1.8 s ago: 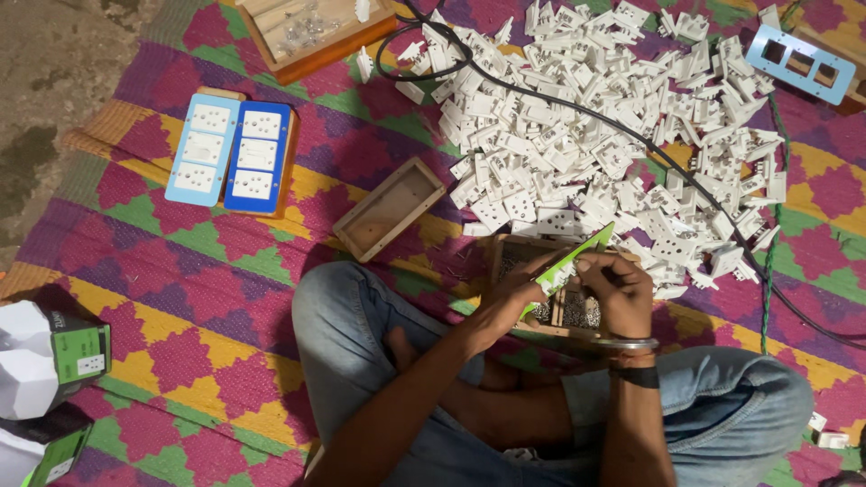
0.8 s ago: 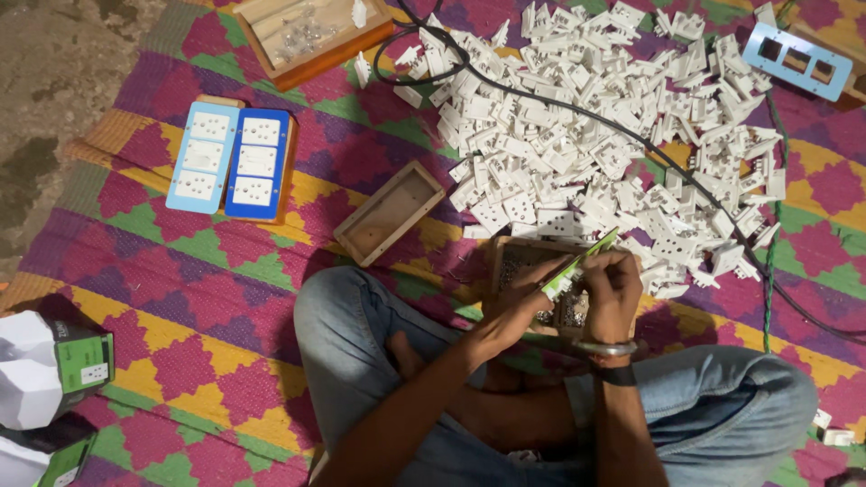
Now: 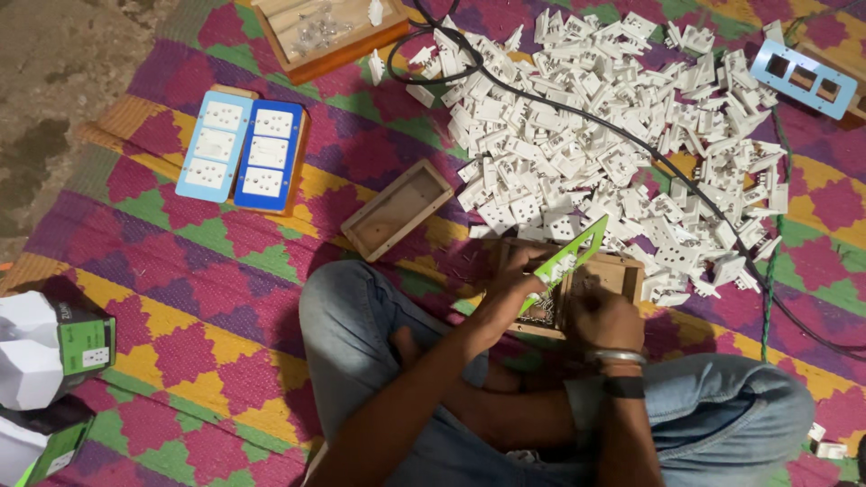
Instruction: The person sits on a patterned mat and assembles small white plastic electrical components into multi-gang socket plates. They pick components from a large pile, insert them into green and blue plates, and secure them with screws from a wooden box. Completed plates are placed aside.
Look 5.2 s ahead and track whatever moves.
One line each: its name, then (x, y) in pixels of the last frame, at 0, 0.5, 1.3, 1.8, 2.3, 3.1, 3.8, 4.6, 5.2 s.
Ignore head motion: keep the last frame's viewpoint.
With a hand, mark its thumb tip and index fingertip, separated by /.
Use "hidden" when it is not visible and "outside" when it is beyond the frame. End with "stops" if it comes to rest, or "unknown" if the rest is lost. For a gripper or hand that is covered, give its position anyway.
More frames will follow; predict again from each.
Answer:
left hand: (541, 284)/(549, 257) (548, 290)/(554, 271) (552, 294)/(554, 275) (540, 285)/(550, 263) (535, 283)/(546, 255) (540, 285)/(546, 259) stops
right hand: (575, 299)/(584, 295) (570, 280)/(573, 272) (578, 272)/(590, 275) (630, 271)/(637, 269) (715, 296)/(721, 288) (699, 296)/(694, 284) (699, 307)/(685, 295) (763, 325)/(731, 310) (796, 327)/(751, 308)

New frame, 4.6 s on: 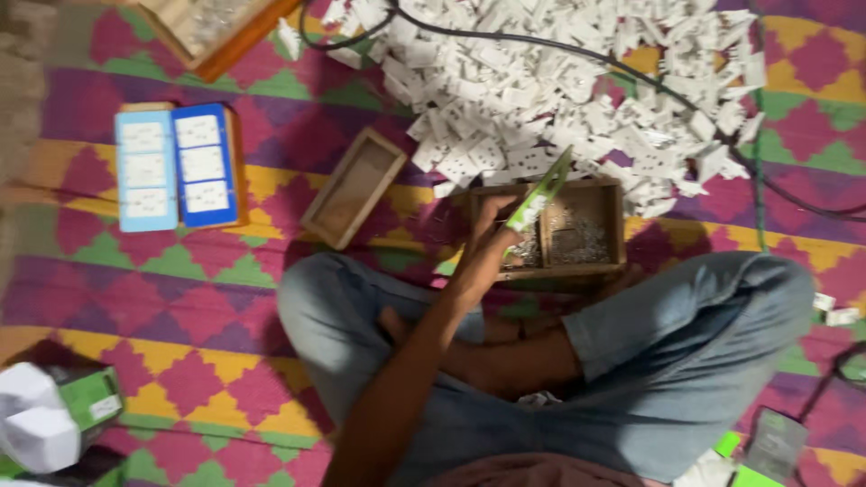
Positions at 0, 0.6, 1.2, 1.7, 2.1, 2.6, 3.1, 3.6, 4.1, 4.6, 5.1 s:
green socket plate: (534, 203) (532, 204) (549, 219) (504, 210) (508, 218) (493, 200) (495, 205) (502, 212) (475, 196) (491, 204) (496, 208)
white socket module: hidden hidden hidden hidden (539, 206) (516, 186) (516, 191) (524, 198) (493, 179) (513, 188) (518, 193)
left hand: (517, 232)/(518, 201) (510, 226)/(516, 199) (532, 283)/(539, 220) (494, 250)/(479, 177) (505, 247)/(499, 180) (490, 236)/(472, 172) (493, 231)/(474, 173) (490, 242)/(484, 180) (472, 227)/(449, 171) (488, 225)/(469, 172) (486, 240)/(474, 178)
right hand: (743, 216)/(709, 207) (778, 210)/(730, 199) (588, 196)/(576, 190) (628, 131)/(635, 101) (549, 212)/(552, 199) (510, 250)/(516, 242) (543, 221)/(537, 214) (541, 220)/(540, 214) (508, 244)/(515, 234) (508, 257)/(507, 242) (533, 228)/(529, 220)

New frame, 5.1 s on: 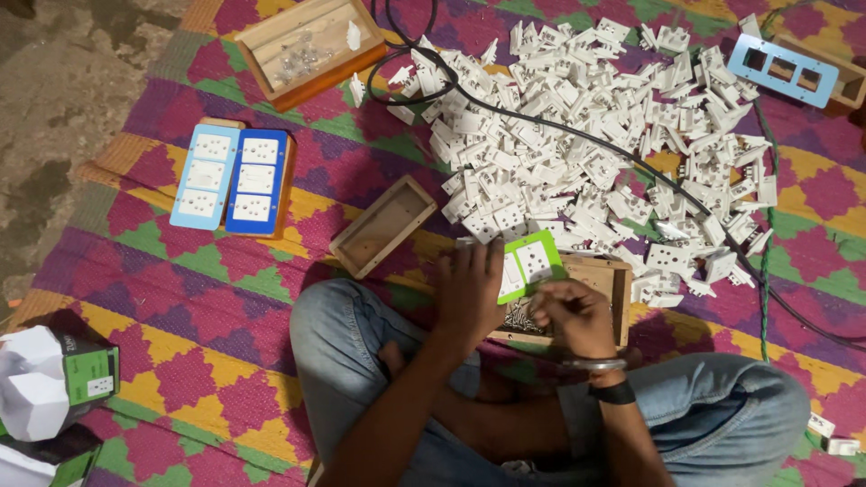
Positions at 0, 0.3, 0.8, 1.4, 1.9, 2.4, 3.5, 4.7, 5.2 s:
green socket plate: (511, 272) (524, 287) (534, 296) (541, 292) (498, 270) (501, 263) (512, 270) (522, 296) (518, 295)
white socket module: (534, 262) (547, 282) (558, 293) (559, 274) (514, 240) hidden hidden (545, 267) (540, 266)
left hand: (497, 301)/(497, 241) (505, 316)/(518, 256) (512, 320)/(528, 262) (526, 330)/(545, 284) (500, 278)/(498, 235) (509, 285)/(503, 239) (515, 297)/(511, 249) (514, 300)/(528, 271) (513, 299)/(537, 290)
right hand: (543, 298)/(540, 289) (564, 277)/(559, 272) (564, 277)/(573, 270) (598, 269)/(594, 270) (560, 318)/(559, 307) (617, 269)/(611, 254) (619, 281)/(620, 273) (571, 277)/(570, 269) (562, 280)/(556, 276)

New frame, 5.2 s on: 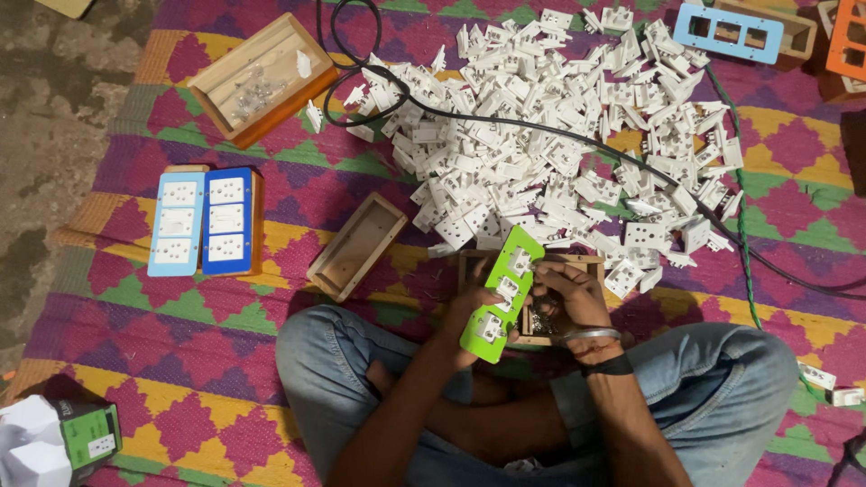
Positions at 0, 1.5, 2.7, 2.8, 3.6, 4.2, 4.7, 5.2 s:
left hand: (496, 298)/(520, 285) (507, 296)/(504, 254) (519, 312)/(522, 269) (519, 313)/(521, 269) (521, 312)/(521, 265) (520, 313)/(518, 260) (517, 315)/(519, 263) (522, 314)/(525, 264)
right hand: (543, 272)/(537, 268) (554, 310)/(559, 292) (540, 277)/(540, 268) (537, 275)/(541, 267) (534, 276)/(538, 266) (530, 276)/(537, 264) (539, 273)/(544, 263) (543, 274)/(542, 265)

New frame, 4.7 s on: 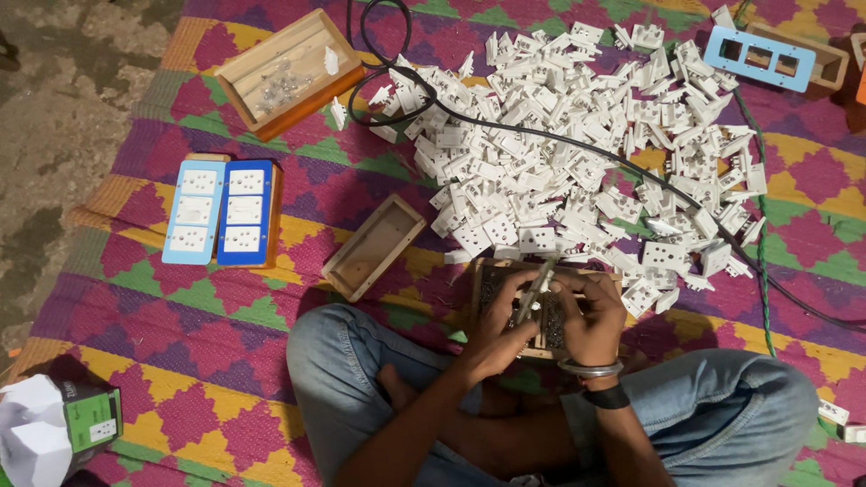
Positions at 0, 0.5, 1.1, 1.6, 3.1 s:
green socket plate: (529, 306) (530, 308) (531, 310) (530, 310) (360, 209)
small narrow wooden box: (374, 246) (374, 246) (374, 246) (374, 246) (370, 223)
left hand: (531, 328)/(536, 275) (536, 327)/(542, 277) (535, 330)/(540, 280) (536, 332)/(540, 278) (387, 239)/(379, 183)
right hand: (555, 286)/(561, 276) (559, 288)/(558, 279) (558, 285)/(559, 279) (559, 279)/(563, 277) (558, 264)/(558, 261)

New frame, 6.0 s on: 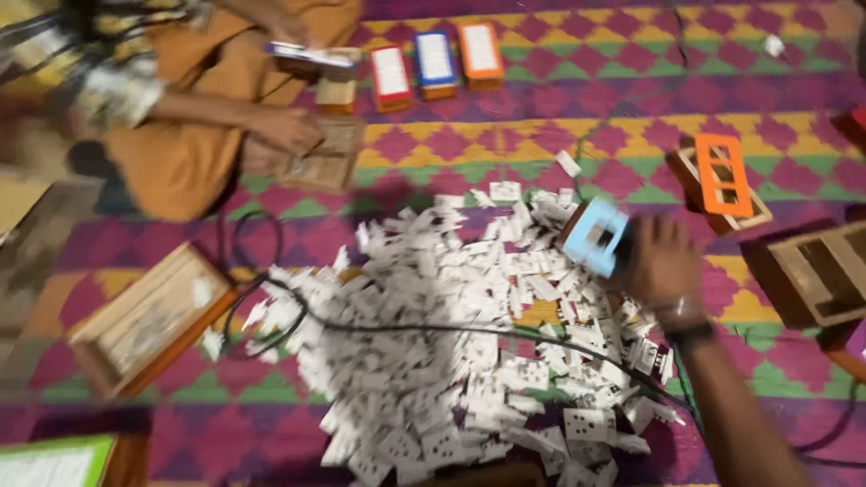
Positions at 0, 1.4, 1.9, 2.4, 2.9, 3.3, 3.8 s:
light blue three-hole plate: (609, 243) outside outside (372, 481) outside outside outside
small narrow wooden box: (593, 243) outside outside stops
left hand: (306, 485)/(253, 444) outside outside/(341, 466) outside/(342, 443) (330, 486)/(379, 452) (369, 482)/(396, 466) outside/(366, 451)
right hand: (596, 276)/(628, 227) outside/(221, 483) outside/(382, 482) (452, 352)/(466, 317) outside outside/(378, 485) outside

